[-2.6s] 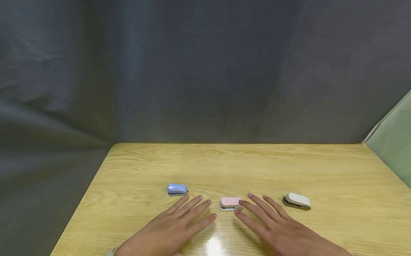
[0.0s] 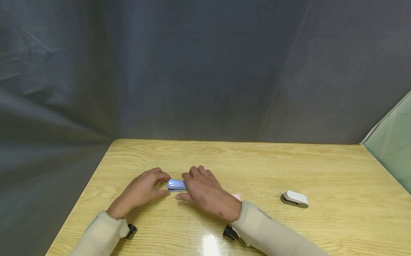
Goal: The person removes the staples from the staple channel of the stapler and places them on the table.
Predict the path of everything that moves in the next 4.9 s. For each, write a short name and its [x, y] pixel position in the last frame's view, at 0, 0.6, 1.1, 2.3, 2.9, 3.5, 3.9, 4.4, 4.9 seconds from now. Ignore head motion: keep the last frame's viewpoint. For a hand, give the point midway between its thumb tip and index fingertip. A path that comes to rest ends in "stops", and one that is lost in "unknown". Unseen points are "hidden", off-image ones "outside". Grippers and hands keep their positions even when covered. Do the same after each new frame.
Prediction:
right hand: [186, 190] [184, 190] [183, 190] [181, 192] [180, 192] [183, 189] [187, 188] [188, 185] [191, 183]

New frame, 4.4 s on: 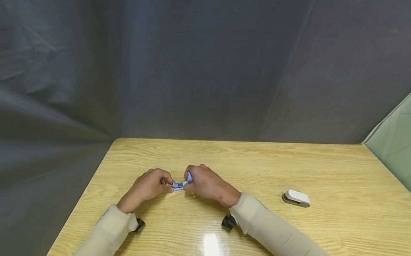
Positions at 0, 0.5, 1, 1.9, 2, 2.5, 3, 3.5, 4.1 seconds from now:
right hand: [190, 184] [193, 181] [182, 177] [184, 187] [185, 188] [186, 187] [185, 187] stops

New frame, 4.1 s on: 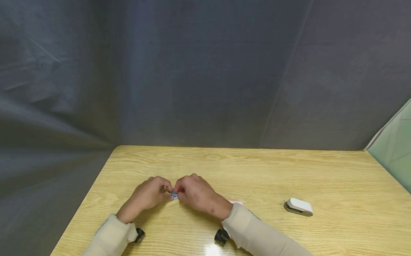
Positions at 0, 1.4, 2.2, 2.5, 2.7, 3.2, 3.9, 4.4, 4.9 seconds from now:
blue mini stapler: [175, 196] [172, 195] [173, 195] [186, 190] stops
right hand: [181, 195] [180, 193] [184, 203] [186, 213] [187, 215] [188, 217] [189, 217] [189, 218] [193, 219]

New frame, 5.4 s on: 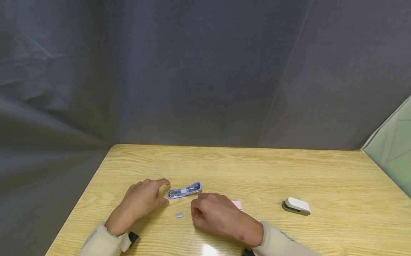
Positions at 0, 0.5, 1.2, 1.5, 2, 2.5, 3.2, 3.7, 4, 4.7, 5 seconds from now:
left hand: [175, 194] [188, 203] [206, 216] [214, 214] [221, 213] [225, 209] [225, 211] stops
right hand: [200, 216] [206, 213] [231, 206] [236, 206] stops

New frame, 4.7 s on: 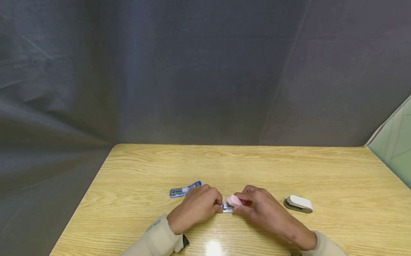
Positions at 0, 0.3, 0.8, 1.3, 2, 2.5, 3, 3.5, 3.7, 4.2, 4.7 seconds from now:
right hand: [237, 206] [238, 207] [240, 206] [243, 205] [246, 203] [249, 197] [249, 195] [245, 203] [244, 203] [238, 210] [239, 207]

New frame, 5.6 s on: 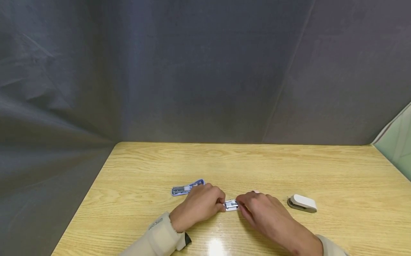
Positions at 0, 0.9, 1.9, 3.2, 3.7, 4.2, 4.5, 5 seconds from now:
pink mini stapler: [232, 205] [231, 205] [229, 206] [229, 208] [229, 206] [240, 202] stops
right hand: [244, 208] [241, 208] [234, 207] [233, 206] [235, 205] [240, 217] [243, 226] [244, 233]

